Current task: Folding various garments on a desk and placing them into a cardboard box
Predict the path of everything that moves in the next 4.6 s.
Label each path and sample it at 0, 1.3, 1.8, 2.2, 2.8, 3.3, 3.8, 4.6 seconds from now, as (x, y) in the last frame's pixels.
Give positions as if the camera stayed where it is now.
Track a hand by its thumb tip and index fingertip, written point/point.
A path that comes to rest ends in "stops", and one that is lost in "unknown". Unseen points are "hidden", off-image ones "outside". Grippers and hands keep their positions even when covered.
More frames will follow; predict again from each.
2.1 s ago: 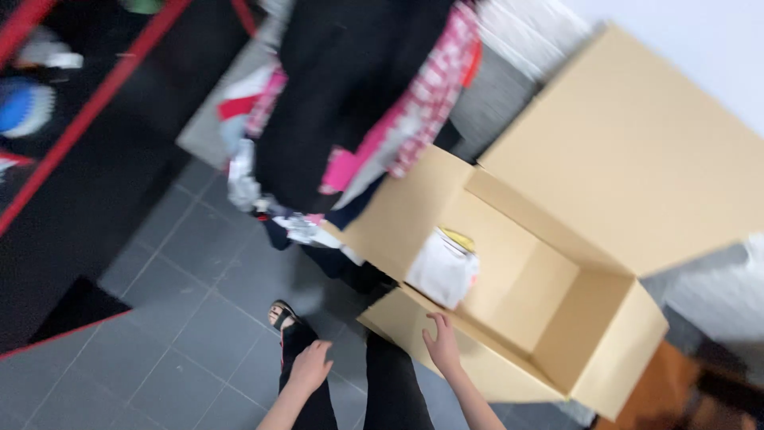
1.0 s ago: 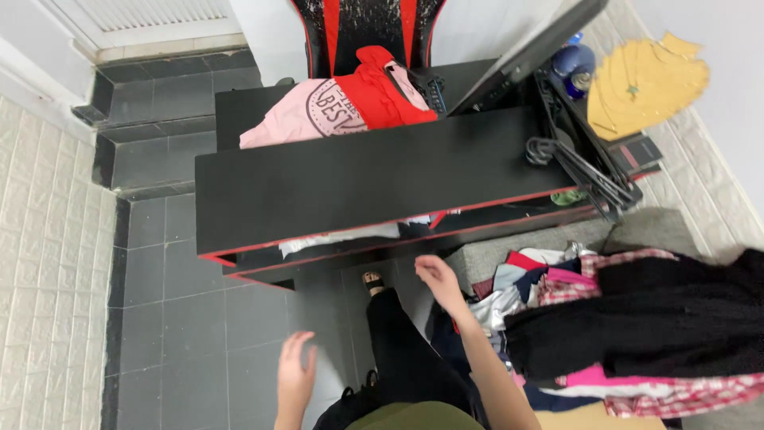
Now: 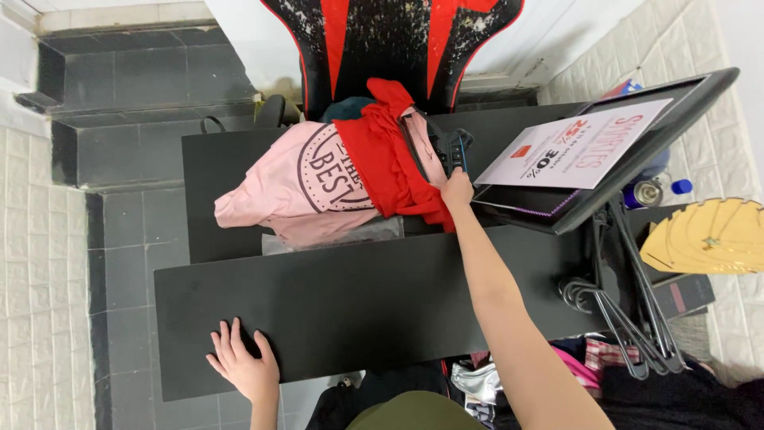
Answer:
red ruffled top: (392, 161) (303, 238) (301, 396) (324, 429) outside (420, 419) (449, 411) (405, 296)
black plastic hanger: (427, 140) (294, 235) (322, 418) outside outside (628, 307) (615, 288) (604, 285)
left hand: (256, 334)/(236, 321) (218, 348)/(191, 335) outside outside outside outside outside (402, 350)/(365, 377)
right hand: (453, 178)/(454, 174) (358, 274)/(353, 267) outside/(391, 429) outside outside (639, 366)/(642, 358) (631, 339)/(642, 328) (559, 373)/(558, 365)

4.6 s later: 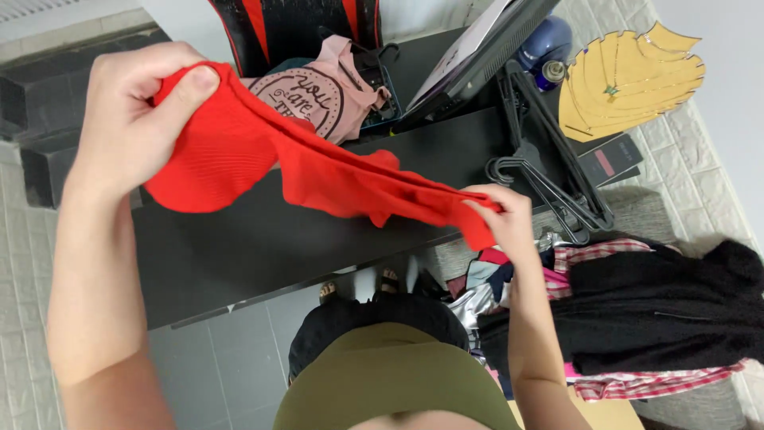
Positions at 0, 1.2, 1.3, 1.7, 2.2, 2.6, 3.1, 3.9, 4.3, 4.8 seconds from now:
red ruffled top: (322, 173) (308, 208) (310, 206) (317, 208) (320, 216) (319, 216) (306, 217) (298, 215) (308, 219) (304, 220)
left hand: (210, 68)/(191, 110) (233, 304)/(247, 286) (251, 314)/(254, 292) (328, 209)/(334, 179) (358, 199)/(369, 185) (359, 145)/(370, 149) (299, 145)/(297, 141) (225, 190)/(222, 198) (239, 186)/(222, 187) (240, 181)/(235, 176)
right hand: (465, 201)/(464, 194) (398, 243)/(388, 233) (391, 257)/(387, 234) (399, 229)/(436, 215) (423, 252)/(434, 251) (405, 247)/(411, 243) (309, 286)/(323, 260) (262, 297)/(250, 294) (280, 311)/(313, 291) (272, 296)/(304, 279)

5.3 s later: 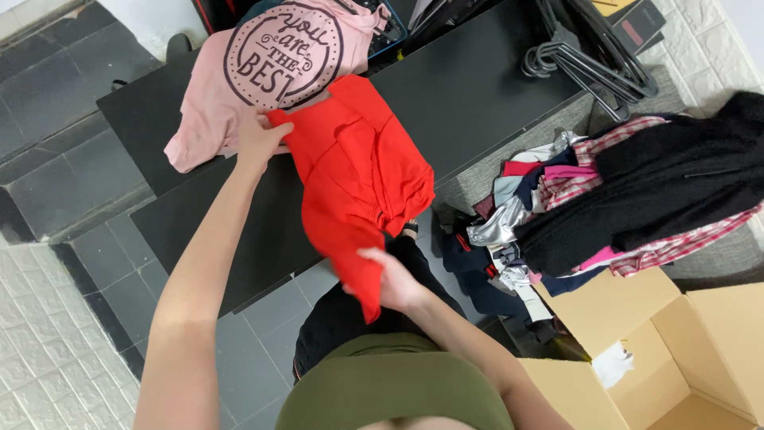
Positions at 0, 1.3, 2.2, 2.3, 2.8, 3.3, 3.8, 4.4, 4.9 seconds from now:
red ruffled top: (356, 177) (371, 154) (365, 151) (363, 149) (399, 133) (474, 70) (478, 75) stops
pink printed tank top: (275, 66) (275, 66) (275, 66) (275, 66) (275, 66) (275, 66) (275, 66) (283, 80) (278, 69)
left hand: (293, 124)/(273, 112) (398, 212)/(416, 189) (375, 162)/(333, 148) (373, 171)/(329, 150) (375, 161)/(359, 148) (393, 165)/(395, 150) (324, 193)/(307, 180) (308, 192)/(290, 181) (305, 192)/(292, 181)
right hand: (356, 249)/(347, 256) (433, 201)/(435, 187) (403, 182)/(395, 146) (397, 176)/(389, 146) (390, 171)/(381, 144) (462, 112)/(459, 88) (406, 53)/(401, 49) (381, 14)/(393, 20) outside/(372, 0)

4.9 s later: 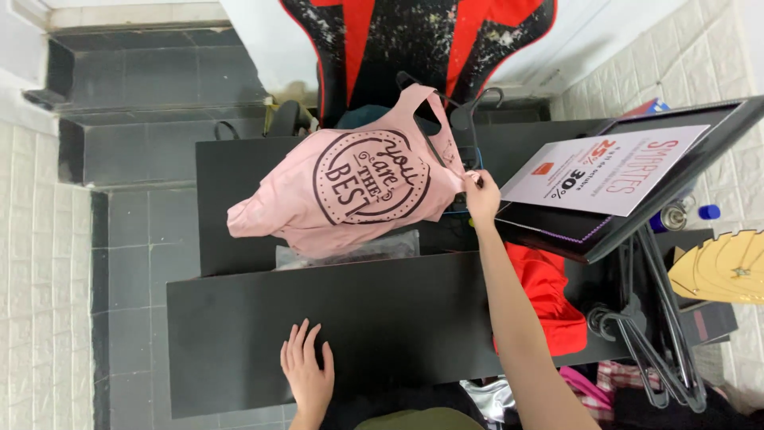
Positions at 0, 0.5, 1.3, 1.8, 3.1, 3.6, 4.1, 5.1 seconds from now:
pink printed tank top: (358, 185) (336, 216) outside outside outside outside outside outside
black plastic hanger: (460, 119) (374, 152) outside outside outside outside outside (630, 387)
left hand: (325, 345)/(318, 327) (297, 391)/(292, 374) outside outside outside outside outside outside
right hand: (468, 176)/(468, 179) (445, 200)/(445, 201) outside outside outside outside outside outside

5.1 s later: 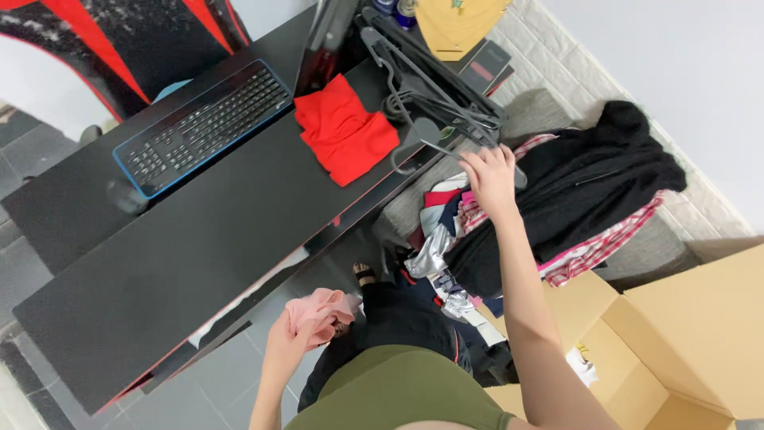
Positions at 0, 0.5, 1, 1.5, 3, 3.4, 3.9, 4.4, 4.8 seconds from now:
pink printed tank top: (320, 313) (339, 242) (359, 177) (368, 180) (365, 259) (403, 311) (382, 277) (358, 262) (313, 270)
black plastic hanger: (426, 123) (419, 85) (419, 93) stops
left hand: (314, 319)/(314, 317) (337, 275)/(331, 283) (367, 183)/(361, 210) (323, 170)/(329, 179) (309, 261)/(335, 254) (297, 272)/(268, 256) (244, 211)/(218, 201) (217, 219)/(207, 203) (141, 168)/(135, 135)
right hand: (458, 163)/(458, 156) (451, 100)/(449, 96) (416, 138)/(415, 120) (426, 157)/(414, 146) (416, 251)/(412, 244) (539, 285)/(541, 287) (525, 303)/(541, 291) (522, 274)/(526, 262) (526, 301)/(530, 296)

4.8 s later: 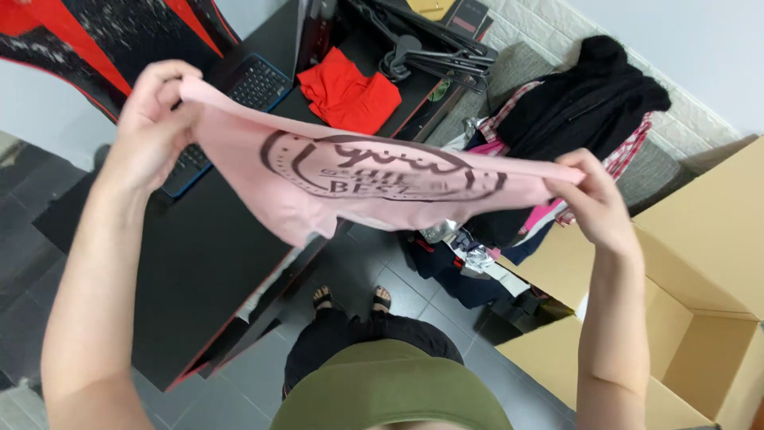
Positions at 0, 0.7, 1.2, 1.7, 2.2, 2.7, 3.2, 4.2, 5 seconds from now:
pink printed tank top: (364, 173) (330, 35) (253, 141) (290, 161) (292, 151) (236, 186) (263, 199) (271, 193) (269, 183)
right hand: (552, 178)/(555, 173) (472, 80)/(492, 77) (288, 271)/(289, 270) (315, 227)/(318, 223) (305, 208)/(314, 210) (216, 333)/(228, 319) (238, 323)/(226, 318) (389, 144)/(397, 145) (383, 99)/(382, 98)

